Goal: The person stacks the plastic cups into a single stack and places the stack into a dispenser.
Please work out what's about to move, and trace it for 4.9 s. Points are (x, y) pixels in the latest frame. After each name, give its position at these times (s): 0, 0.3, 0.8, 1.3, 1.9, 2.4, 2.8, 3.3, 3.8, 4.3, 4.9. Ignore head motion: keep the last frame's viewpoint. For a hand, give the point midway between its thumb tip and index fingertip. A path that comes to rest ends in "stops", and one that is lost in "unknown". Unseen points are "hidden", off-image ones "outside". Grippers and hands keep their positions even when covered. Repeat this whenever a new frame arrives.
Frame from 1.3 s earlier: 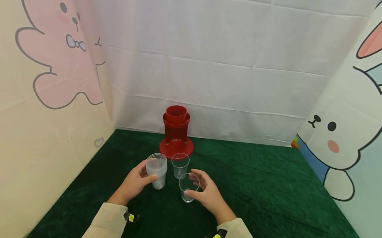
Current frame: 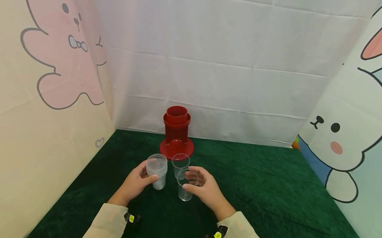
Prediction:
clear plastic cup: (187, 184) (187, 181) (184, 174) (177, 162) (172, 153) (165, 150) (159, 149) (157, 153) (157, 152) (157, 158) (156, 166)
right hand: (185, 175) (184, 171) (182, 164) (174, 153) (169, 143) (162, 139) (156, 139) (154, 143) (155, 143) (154, 149) (154, 154)

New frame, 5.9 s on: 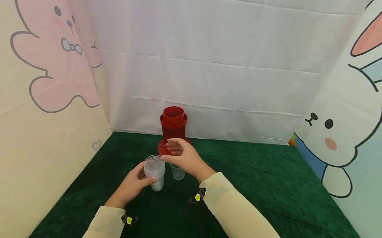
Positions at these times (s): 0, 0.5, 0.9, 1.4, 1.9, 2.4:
right hand: (164, 149) (176, 144) (180, 149) (181, 153) (178, 158) (177, 159)

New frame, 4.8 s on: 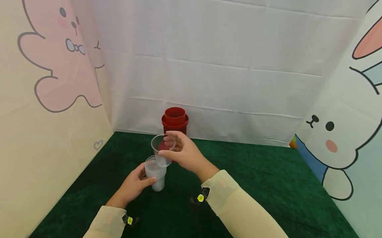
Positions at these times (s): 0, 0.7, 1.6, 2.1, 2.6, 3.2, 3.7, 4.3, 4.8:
stack of clear plastic cups: (156, 174) (157, 175) (156, 174) (157, 172) (157, 172) (157, 173) (158, 171) (167, 145) (173, 118)
clear plastic cup: (164, 150) (156, 153) (156, 165) hidden hidden hidden hidden hidden hidden
left hand: (154, 169) (154, 168) (154, 169) (154, 169) (152, 169) (149, 166) (150, 165) (160, 137) (166, 108)
right hand: (162, 142) (154, 145) (154, 157) (155, 160) (157, 161) (160, 165) (160, 163) (168, 137) (175, 107)

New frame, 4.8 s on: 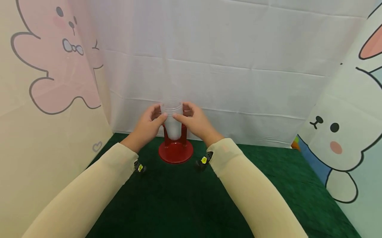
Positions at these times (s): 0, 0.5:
stack of clear plastic cups: (173, 120) (176, 102)
left hand: (166, 110) (170, 91)
right hand: (175, 109) (179, 91)

